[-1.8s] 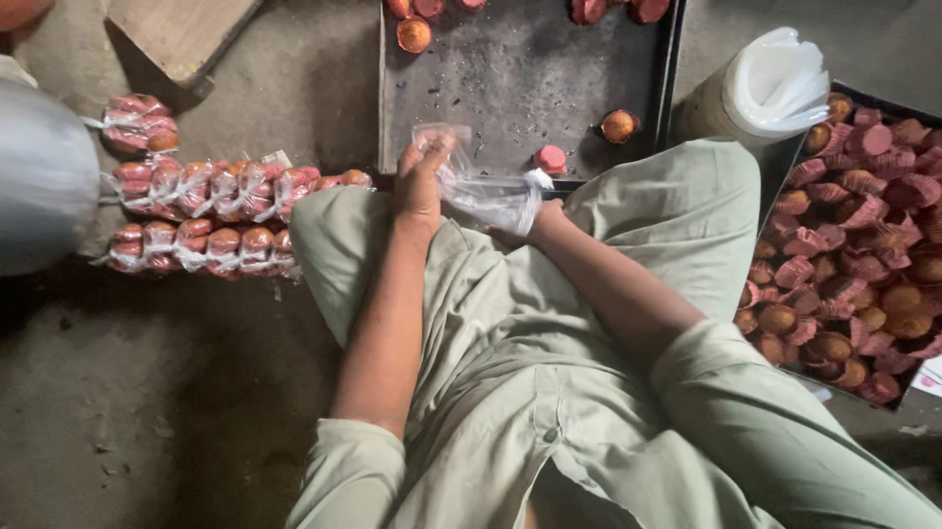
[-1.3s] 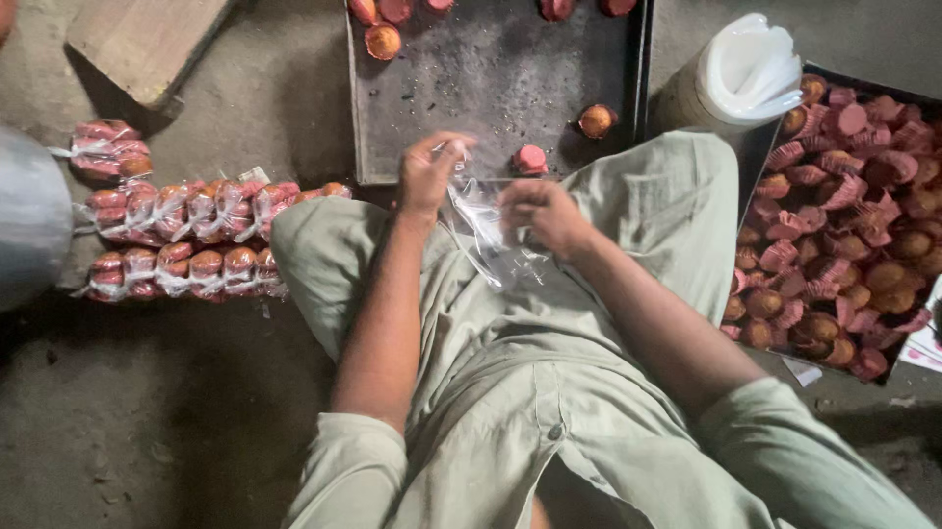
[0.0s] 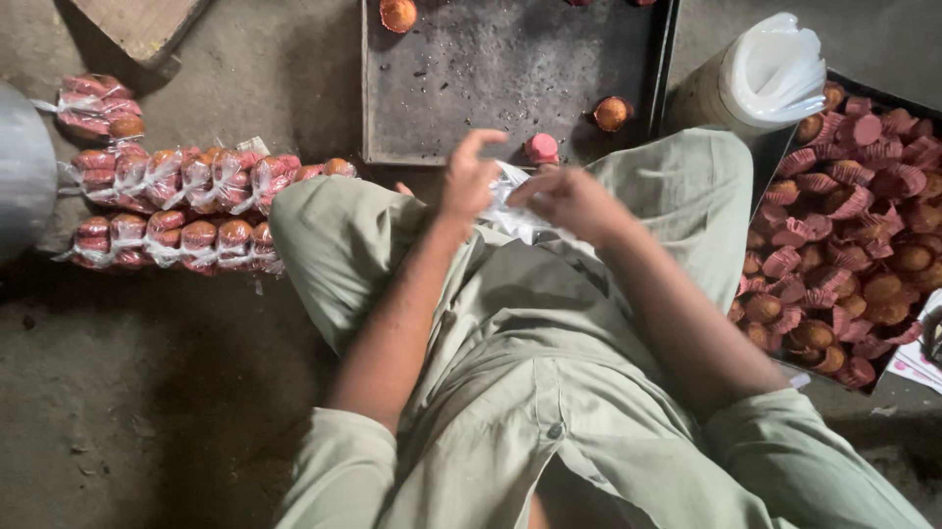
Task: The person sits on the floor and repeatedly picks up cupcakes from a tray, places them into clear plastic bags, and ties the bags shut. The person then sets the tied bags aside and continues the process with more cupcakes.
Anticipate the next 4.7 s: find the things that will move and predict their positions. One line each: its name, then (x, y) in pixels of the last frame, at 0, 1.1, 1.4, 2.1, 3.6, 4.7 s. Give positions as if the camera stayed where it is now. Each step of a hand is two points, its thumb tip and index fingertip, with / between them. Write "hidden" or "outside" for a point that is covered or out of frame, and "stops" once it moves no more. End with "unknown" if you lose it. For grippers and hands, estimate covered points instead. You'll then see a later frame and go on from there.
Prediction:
clear plastic bag: (508, 210) (559, 115) (508, 41) (381, 83) (515, 92) (541, 179)
bunch of cupcakes in pink liners: hidden outside (606, 52) hidden (520, 143) (555, 173)
golden cupcake in pink liner: (611, 113) (601, 112) (598, 112) (526, 131) stops
left hand: (505, 168)/(514, 143) (559, 156)/(558, 128) (530, 88)/(510, 61) (425, 131)/(414, 124) (496, 123)/(514, 127) (529, 174)/(560, 152)
right hand: (532, 205)/(522, 187) (572, 13)/outside (601, 76)/(610, 48) (487, 209)/(486, 193) (531, 163)/(541, 130) (558, 202)/(544, 171)

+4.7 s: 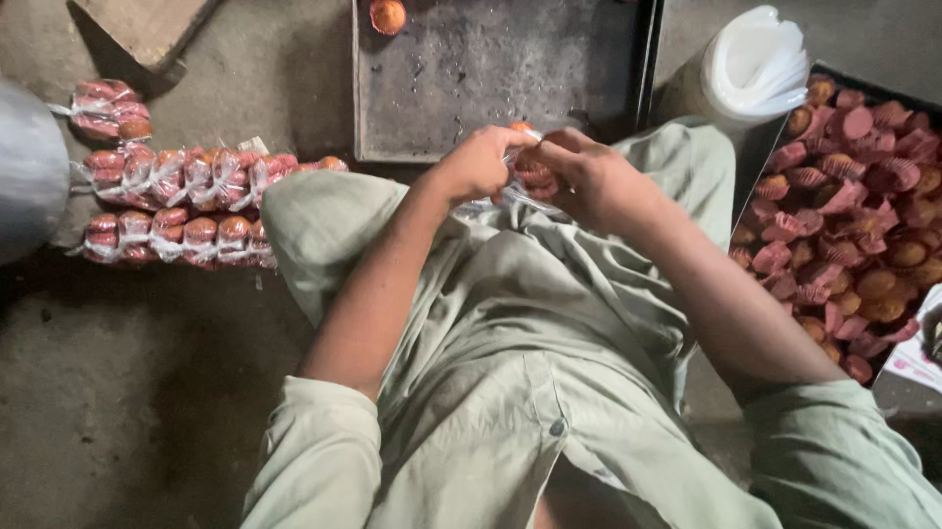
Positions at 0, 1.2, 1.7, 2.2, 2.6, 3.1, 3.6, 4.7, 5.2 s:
clear plastic bag: (523, 173) (481, 85) (407, 49) (401, 49) (391, 50) (453, 83) (555, 132) (627, 190) (619, 220)
bunch of cupcakes in pink liners: (530, 166) (469, 89) (399, 51) (393, 49) (381, 49) (448, 78) hidden hidden hidden
bunch of cupcakes in pink liners: hidden hidden hidden (401, 3) (453, 25) (544, 62) hidden hidden hidden
left hand: (512, 170)/(543, 147) (442, 84)/(463, 60) (368, 64)/(379, 22) (374, 68)/(379, 25) (370, 67)/(372, 23) (426, 85)/(446, 47) (523, 156)/(559, 122) (693, 269)/(681, 262) (605, 229)/(606, 207)
right hand: (536, 195)/(521, 165) (528, 106)/(530, 96) unknown

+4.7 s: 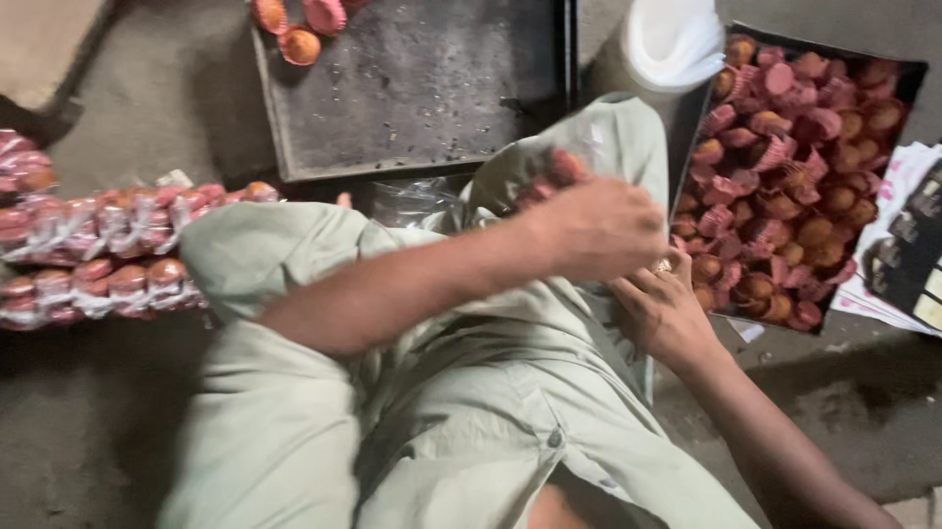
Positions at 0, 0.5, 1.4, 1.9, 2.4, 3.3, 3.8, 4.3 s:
clear plastic bag: (559, 176) (556, 208) (561, 176) (603, 216) (603, 213) (395, 157) hidden hidden
left hand: (632, 249)/(620, 244) (543, 220)/(540, 197) (559, 238)/(552, 225) (614, 259)/(637, 199) (602, 257)/(637, 213) (359, 134)/(366, 141) unknown
right hand: (622, 305)/(609, 278) (589, 236)/(590, 214) (560, 242)/(561, 189) (651, 219)/(660, 219) (623, 280)/(601, 255) (635, 204)/(637, 201) (646, 207)/(646, 211) (610, 199)/(624, 206)

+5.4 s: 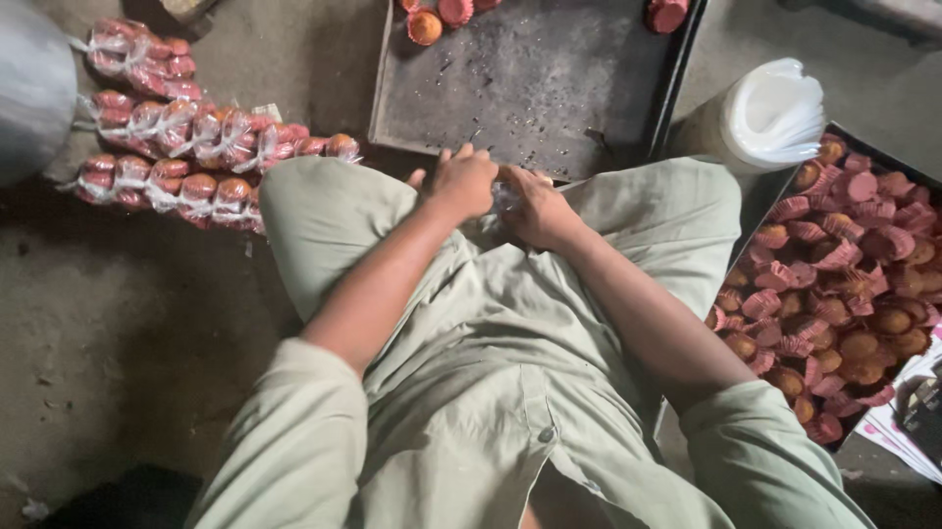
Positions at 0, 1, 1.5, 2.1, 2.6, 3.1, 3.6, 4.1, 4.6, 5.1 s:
clear plastic bag: (497, 203) (504, 158) (473, 147) (525, 167) (520, 184) (504, 161) outside outside outside (578, 32)
cupcake in pink liner: (667, 13) (667, 13) (667, 13) (667, 13) (667, 13) (658, 13) (476, 19) (481, 1) (500, 10) (587, 125)
cupcake in pink liner: hidden outside outside outside outside outside outside outside (484, 6) (560, 123)
cupcake in pink liner: outside outside outside outside outside outside outside outside (459, 38) (535, 116)
left hand: (490, 185)/(493, 179) (468, 115)/(473, 128) (442, 101)/(445, 108) (487, 127)/(475, 132) (511, 146)/(524, 130) (463, 154)/(470, 153) (427, 13)/outside outside outside (558, 115)/(559, 109)
right hand: (506, 214)/(499, 177) (558, 153)/(575, 172) (537, 174)/(555, 158) (584, 191)/(592, 183) (545, 196)/(546, 187) (688, 1)/outside (469, 23)/outside outside (456, 17)/outside (571, 130)/(597, 119)

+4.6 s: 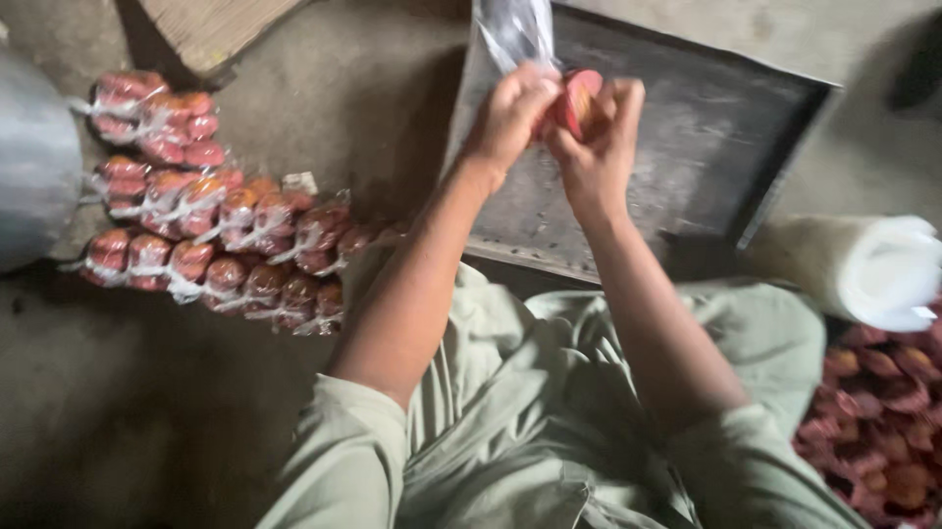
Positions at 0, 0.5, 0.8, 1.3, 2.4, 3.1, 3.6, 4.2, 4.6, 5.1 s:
clear plastic bag: (515, 32) (703, 183) (628, 213) (641, 326) (569, 264) (519, 155) (562, 208) (598, 271) (607, 302) (657, 330)
cupcake in pink liner: (592, 106) (696, 281) (678, 320) hidden hidden hidden hidden hidden hidden hidden
cupcake in pink liner: (575, 103) (656, 261) (642, 303) hidden hidden hidden hidden hidden hidden hidden
cupcake in pink liner: (530, 85) (530, 85) (530, 85) (530, 85) (530, 85) (574, 98) (827, 399) (938, 414) (902, 386) (709, 386)
cupcake in pink liner: (549, 150) (632, 256) (616, 307) hidden hidden hidden hidden hidden hidden hidden
left hand: (553, 80)/(560, 70) (661, 263)/(661, 252) (618, 283)/(630, 267) (622, 322)/(653, 307) (539, 234)/(564, 223) (468, 163)/(493, 122) (502, 214)/(551, 185) (551, 266)/(593, 245) (564, 292)/(605, 271) (617, 332)/(664, 310)
right hand: (547, 124)/(594, 99) (680, 293)/(710, 282) (642, 334)/(686, 303) (643, 375)/(654, 362) (597, 279)/(594, 268) (570, 115)/(586, 88) (790, 406)/(855, 395) (897, 393)/outside (850, 363)/(915, 381) (676, 393)/(717, 383)

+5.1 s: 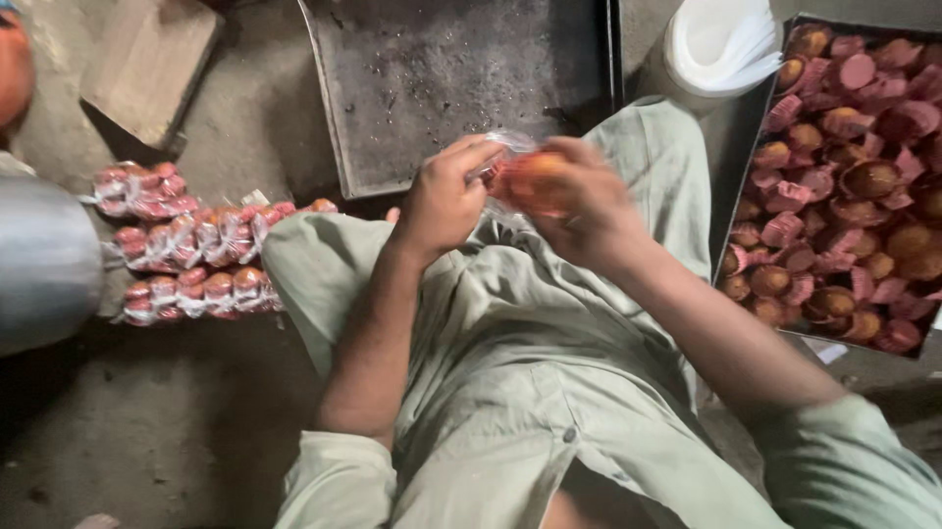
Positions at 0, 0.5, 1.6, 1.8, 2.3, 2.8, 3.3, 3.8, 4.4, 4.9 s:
clear plastic bag: (503, 165) (507, 171) (597, 181) (622, 217) (531, 279) (558, 206) (648, 203) (632, 189) (583, 198) (246, 150)
left hand: (471, 180)/(498, 144) (548, 199)/(582, 161) (626, 260)/(627, 234) (614, 233)/(623, 206) (518, 302)/(517, 290) (553, 266)/(569, 263) (672, 244)/(690, 191) (651, 243)/(679, 195) (606, 226)/(615, 223) (194, 131)/(212, 126)
right hand: (526, 204)/(527, 167) (560, 215)/(553, 203) (679, 290)/(673, 273) (666, 250)/(671, 239) (574, 295)/(565, 281) (588, 260)/(583, 224) (681, 230)/(695, 201) (682, 229)/(678, 216) (625, 246)/(611, 234) (498, 212)/(486, 202)

